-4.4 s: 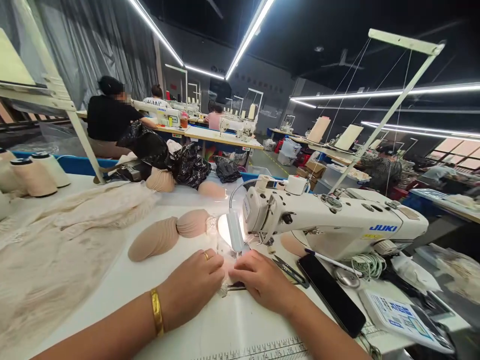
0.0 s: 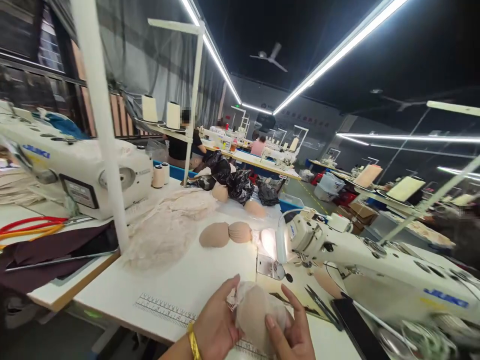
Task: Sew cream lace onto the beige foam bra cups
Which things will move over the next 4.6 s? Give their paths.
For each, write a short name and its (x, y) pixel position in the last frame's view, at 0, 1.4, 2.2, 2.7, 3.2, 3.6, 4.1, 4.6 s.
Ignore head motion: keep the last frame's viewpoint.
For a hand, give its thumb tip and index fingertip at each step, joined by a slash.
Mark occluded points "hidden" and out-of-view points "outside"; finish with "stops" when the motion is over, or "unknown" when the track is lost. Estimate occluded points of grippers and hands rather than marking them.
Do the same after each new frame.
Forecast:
beige foam cup with cream lace attached: (257, 314) (268, 311) (271, 298) (271, 287) (275, 289) (275, 288) (276, 286) (277, 277)
left hand: (250, 278)/(255, 286) (273, 274)/(271, 283) (283, 270)/(289, 286) (268, 292)/(266, 293) (263, 285)/(265, 288) (268, 284)/(265, 284) (265, 285)/(264, 287) (266, 271)/(267, 275)
right hand: (273, 313)/(281, 286) (282, 303)/(286, 286) (278, 321)/(283, 282) (283, 274)/(276, 282) (289, 278)/(279, 279) (293, 282)/(279, 275) stops

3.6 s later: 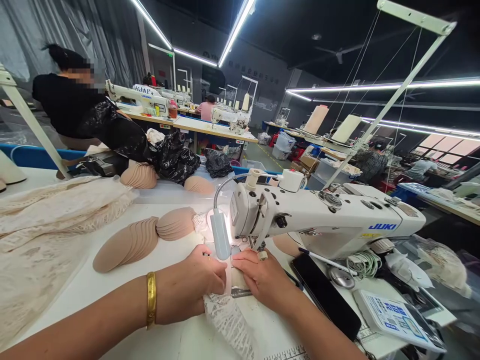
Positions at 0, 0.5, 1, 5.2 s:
beige foam cup with cream lace attached: (224, 292) (225, 288) (227, 274) (225, 258)
left hand: (212, 295)/(204, 303) (209, 298)/(204, 306) (210, 275)/(210, 282) (209, 268)/(216, 275)

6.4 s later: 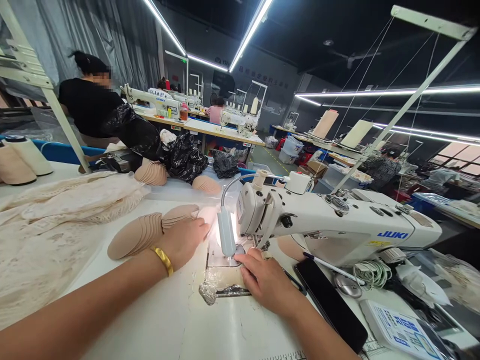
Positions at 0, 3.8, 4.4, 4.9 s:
beige foam cup with cream lace attached: (211, 224) hidden hidden outside
black thread snips: (295, 283) (219, 336) (217, 315) (294, 305)
cream lace piece: hidden (168, 306) (168, 306) (185, 306)
left hand: (200, 232)/(202, 240) (167, 333)/(187, 266) (107, 342)/(163, 267) (168, 325)/(189, 297)
right hand: (246, 267)/(236, 262) (221, 343)/(218, 329) (224, 331)/(221, 332) (214, 308)/(196, 297)

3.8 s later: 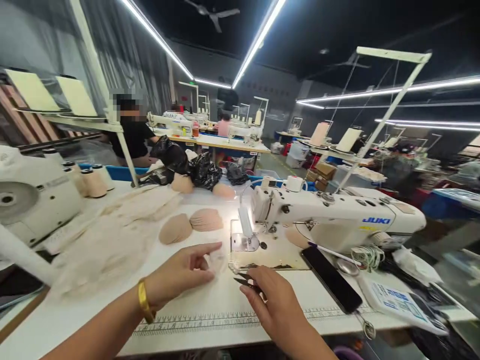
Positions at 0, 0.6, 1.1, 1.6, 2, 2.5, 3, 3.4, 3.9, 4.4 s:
black thread snips: (248, 282) (245, 274) (303, 274) stops
cream lace piece: (215, 266) (215, 266) (222, 273) (212, 292) (209, 317) (206, 294) (211, 277) (227, 286) (219, 294) (225, 251)
beige foam bra cup: (175, 229) (175, 229) (175, 229) (175, 229) (175, 229) (175, 229) (192, 252) (211, 277) (217, 301) (227, 246)
left hand: (218, 275)/(221, 246) (190, 274)/(208, 243) (214, 281)/(225, 266) (209, 262)/(204, 272) (226, 283)/(220, 282) (210, 241)/(207, 247) unknown
right hand: (250, 284)/(248, 277) (252, 279)/(249, 284) (242, 275)/(230, 266) (243, 275)/(248, 285) (226, 276)/(229, 280) (231, 261)/(236, 273) (233, 254)/(235, 259) (241, 246)/(233, 258) (233, 270)/(232, 266) (245, 258)/(240, 265)

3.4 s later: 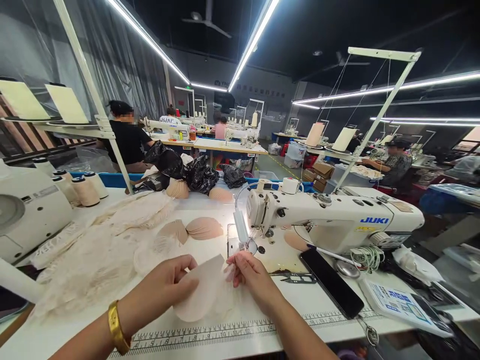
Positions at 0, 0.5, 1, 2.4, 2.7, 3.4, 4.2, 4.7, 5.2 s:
cream lace piece: (221, 295) (213, 304) (220, 257) (241, 261) (242, 258) (243, 253) (237, 243) (210, 270) (223, 307)
beige foam bra cup: (201, 289) (205, 316) (219, 253) (242, 246) (243, 245) (242, 239) (236, 233) (216, 269) (214, 320)
left hand: (201, 280)/(194, 282) (217, 298)/(218, 284) (201, 261)/(201, 262) (238, 257)/(238, 265) (239, 251)/(237, 259) (242, 248)/(243, 253) (239, 240)/(240, 246) (231, 292)/(238, 299) (217, 296)/(223, 279)
right hand: (235, 252)/(228, 264) (227, 278)/(226, 274) (241, 263)/(235, 271) (257, 263)/(244, 262) (256, 261)/(245, 258) (257, 259)/(247, 255) (258, 258)/(248, 258) (234, 274)/(238, 260) (251, 280)/(241, 266)

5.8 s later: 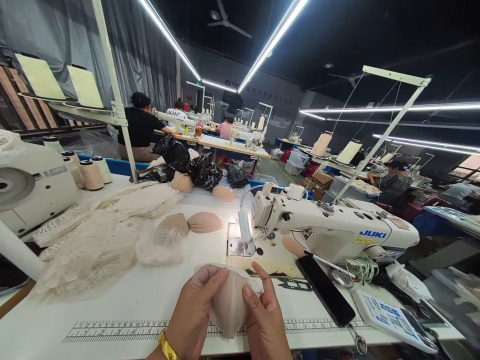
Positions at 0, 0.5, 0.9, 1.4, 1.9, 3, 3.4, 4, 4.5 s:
cream lace piece: (227, 295) (231, 293) (233, 291) (237, 297) (248, 287) (244, 269) (246, 265) (246, 259) (244, 250)
beige foam bra cup: (230, 302) (234, 300) (236, 298) (245, 279) (247, 266) (245, 254) (245, 251) (244, 247) (241, 244)
left hand: (229, 267)/(229, 276) (234, 266)/(237, 271) (243, 269)/(242, 275) (227, 292)/(232, 300) (223, 276)/(235, 281) (224, 260)/(236, 263) (227, 261)/(238, 260) (236, 258)/(244, 258) (235, 261)/(236, 255)
right hand: (247, 282)/(253, 263) (250, 281)/(255, 263) (247, 281)/(256, 261) (253, 262)/(249, 270) (260, 258)/(248, 260) (261, 256)/(248, 258) (267, 256)/(255, 255) (270, 248)/(259, 244) (248, 268)/(246, 257)

